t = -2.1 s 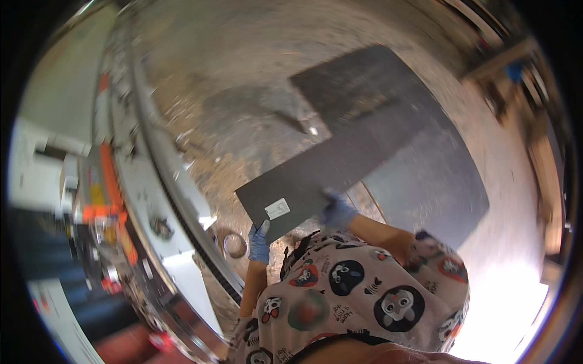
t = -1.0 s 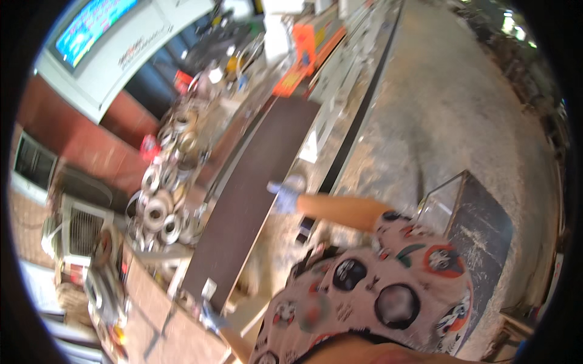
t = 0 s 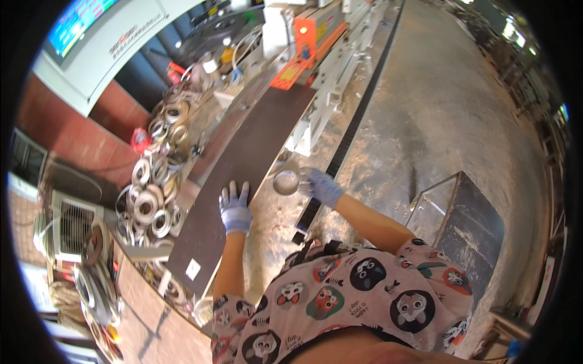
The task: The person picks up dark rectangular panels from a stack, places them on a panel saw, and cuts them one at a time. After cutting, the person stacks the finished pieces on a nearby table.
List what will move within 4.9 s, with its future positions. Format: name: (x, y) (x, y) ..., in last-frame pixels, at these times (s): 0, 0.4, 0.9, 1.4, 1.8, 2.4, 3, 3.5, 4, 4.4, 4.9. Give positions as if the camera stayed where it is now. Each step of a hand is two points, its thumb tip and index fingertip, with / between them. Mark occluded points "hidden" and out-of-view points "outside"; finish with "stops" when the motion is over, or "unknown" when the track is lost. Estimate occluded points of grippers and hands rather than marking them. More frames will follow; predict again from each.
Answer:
long wide dark panel: (235, 182) (240, 174) (250, 156) (272, 136) (312, 107) (353, 90) hidden hidden hidden hidden hidden
dark-topped wheeled table: (472, 232) (472, 232) (472, 232) (472, 232) (507, 246) (519, 210) (520, 156) (518, 116) (516, 97) (518, 96) (517, 114)
left hand: (245, 208)/(245, 183) (251, 199)/(251, 173) (256, 184)/(256, 159) (267, 165)/(268, 140) (306, 147)/(304, 121) (402, 151)/(413, 135) (377, 135)/(377, 118) (429, 90)/(433, 83) (426, 74)/(423, 67) (423, 65)/(420, 60) (449, 71)/(446, 67)
right hand: (306, 170)/(302, 170) (343, 184)/(338, 184) (373, 206)/(369, 206) (412, 269)/(431, 267) (422, 259)/(438, 257) (441, 227)/(454, 222) (464, 197)/(474, 189) (477, 150)/(484, 155) (472, 118)/(480, 119) (483, 119)/(494, 126) (495, 139)/(499, 145)

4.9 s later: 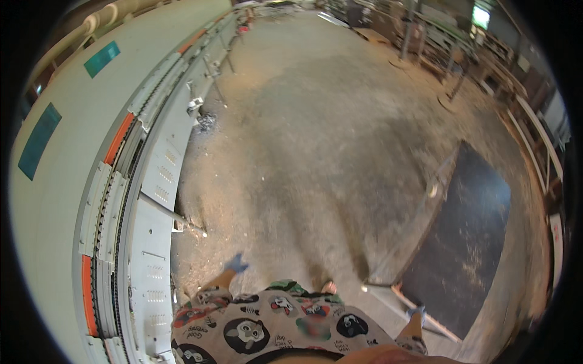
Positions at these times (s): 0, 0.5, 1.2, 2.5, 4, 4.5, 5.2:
dark-topped wheeled table: (463, 237) (451, 100) (451, 100) hidden hidden hidden hidden
left hand: (249, 264)/(242, 251) (268, 195)/(265, 191) (275, 131)/(275, 131) (271, 126)/(267, 124) (287, 102)/(285, 104) (287, 47)/(285, 48) (282, 44)/(281, 46)
right hand: (411, 309)/(426, 303) (365, 207)/(374, 209) (342, 118)/(348, 118) (342, 172)/(345, 174) (328, 64)/(329, 64) (336, 66)/(338, 68) (311, 36)/(312, 37)

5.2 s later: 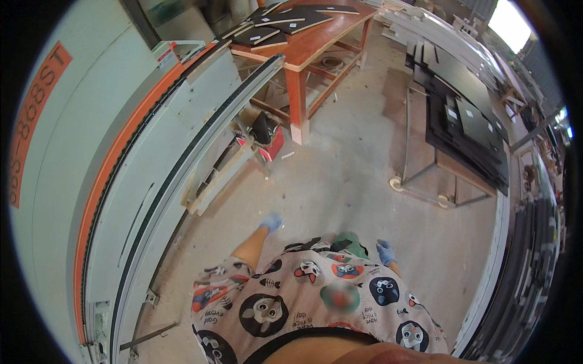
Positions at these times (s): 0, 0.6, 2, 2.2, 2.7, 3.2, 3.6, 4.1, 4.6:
small narrow dark panel: hidden hidden (254, 57) (267, 57) (295, 56) (325, 64) (332, 62) (325, 71) (327, 61)
wide dark labelled panel: hidden (284, 24) (284, 24) (284, 24) (284, 24) (314, 48) (324, 51) (319, 56) (318, 55)
long dark panel with drilled holes: hidden hidden (282, 43) (297, 42) (302, 45) stops
narrow dark labelled strip: hidden hidden (271, 40) (284, 40) (295, 48) stops
left hand: (281, 224)/(279, 224) (311, 72)/(310, 68) (260, 51)/(246, 52) (274, 50)/(260, 50) (303, 57)/(292, 50) (334, 66)/(326, 58) (338, 62)/(328, 57) (331, 74)/(321, 68) (335, 61)/(328, 56)
right hand: (376, 244)/(377, 239) (375, 89)/(374, 89) (268, 41)/(265, 40) (281, 41)/(278, 39) (306, 47)/(302, 45) (304, 59)/(298, 55) (313, 65)/(307, 65) (317, 63)/(313, 63) (312, 55)/(308, 54)

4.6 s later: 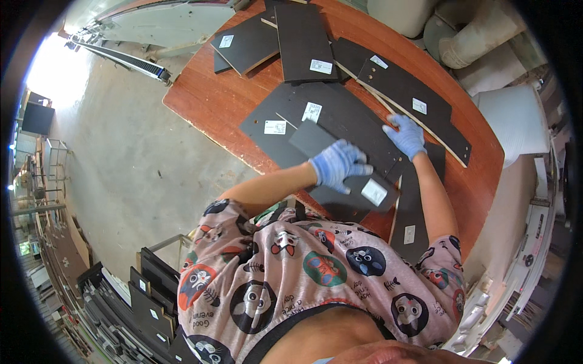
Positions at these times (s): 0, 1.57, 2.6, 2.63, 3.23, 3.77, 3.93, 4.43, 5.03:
wide dark labelled panel: (342, 132) (310, 101) hidden hidden hidden hidden hidden hidden hidden
large dark drilled panel: (301, 123) (300, 79) hidden hidden hidden hidden hidden hidden hidden
L-shaped dark labelled panel: (246, 44) (246, 44) (246, 44) (246, 44) (246, 44) (269, 38) (263, 23) (263, 65) (249, 157)
long dark labelled strip: (351, 59) (351, 59) (351, 59) (351, 59) (338, 66) (342, 121) (340, 116) (331, 120) (331, 120)
long dark panel with drilled holes: (416, 106) (416, 106) (416, 106) (416, 106) (416, 106) (416, 106) (416, 106) (404, 117) (384, 93)
long plain dark strip: hidden (283, 1) (328, 128) (328, 129) (324, 124) stops
left hand: (347, 189)/(368, 168) (243, 113)/(227, 97) (319, 129)/(333, 107) (321, 133)/(336, 112) (314, 112)/(317, 93) (242, 41)/(246, 43) (234, 24)/(236, 27) (213, 96)/(220, 90) (209, 195)/(216, 187)
right hand: (383, 128)/(389, 118) (322, 4)/(324, 8) (379, 110)/(386, 94) (367, 99)/(375, 78) (328, 61)/(323, 45) (369, 149)/(368, 135) (366, 144)/(368, 131) (399, 128)/(410, 103) (390, 114)/(394, 87)

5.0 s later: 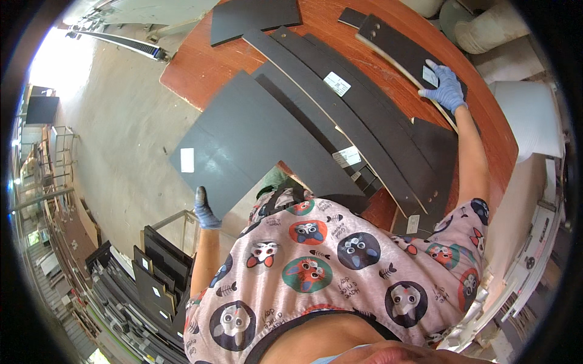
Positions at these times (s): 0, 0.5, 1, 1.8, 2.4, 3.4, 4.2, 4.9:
L-shaped dark labelled panel: (246, 141) (295, 112) (308, 78) (319, 84) (319, 84) hidden hidden hidden
L-shaped plain dark panel: (251, 18) (251, 18) (251, 18) (251, 18) (251, 18) (251, 18) (259, 16) (170, 72)
long dark panel with drilled holes: (414, 66) (388, 74) (320, 125) (300, 139) (299, 133) (293, 123) stops
narrow dark labelled strip: (353, 18) (353, 18) (353, 18) (353, 18) (401, 46) (356, 99) stops
long plain dark strip: (342, 116) (342, 116) (342, 116) (375, 59) (320, 102) stops
left hand: (201, 188)/(210, 177) (259, 151)/(267, 154) (278, 140)/(267, 138) (287, 135)/(266, 139) (294, 125)/(264, 98) (227, 60)/(208, 56) (224, 24)/(229, 32) (118, 128)/(125, 122)
right hand: (421, 92)/(427, 60) (375, 73)/(383, 45) (344, 94)/(356, 62) (374, 63)/(375, 56) (400, 64)/(407, 40) (362, 58)/(371, 44) (303, 13)/(314, 20) (336, 18)/outside

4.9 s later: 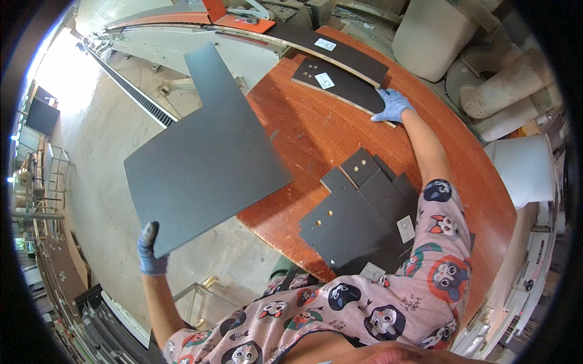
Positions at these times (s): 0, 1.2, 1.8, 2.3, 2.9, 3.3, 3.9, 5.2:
L-shaped plain dark panel: (208, 168) (336, 169) (336, 169) (336, 169) hidden hidden hidden hidden
short dark panel with hinge holes: (344, 88) (305, 216) (284, 209) (297, 215) (306, 214) (295, 217) stops
broad dark rectangular panel: hidden (417, 270) (400, 266) (455, 245) (348, 184) (335, 174) stops
long narrow dark panel: (323, 45) (323, 45) (323, 45) (323, 45) (323, 45) (344, 85) (355, 100) (313, 79)
long dark panel with end holes: hidden hidden hidden (285, 64) (285, 64) (285, 64) (303, 59) (311, 67)
left hand: (149, 228)/(156, 219) (310, 249)/(313, 248) (249, 207)/(252, 203) (269, 195)/(262, 187) (287, 202)/(273, 196) (279, 221)/(271, 203) (248, 136)/(240, 124) (342, 84)/(343, 93)
right hand: (375, 121)/(380, 88) (437, 238)/(452, 230) (400, 310)/(395, 313) (472, 295)/(467, 299) (414, 196)/(422, 201) (366, 88)/(370, 92) (404, 123)/(412, 119) (360, 87)/(362, 93)

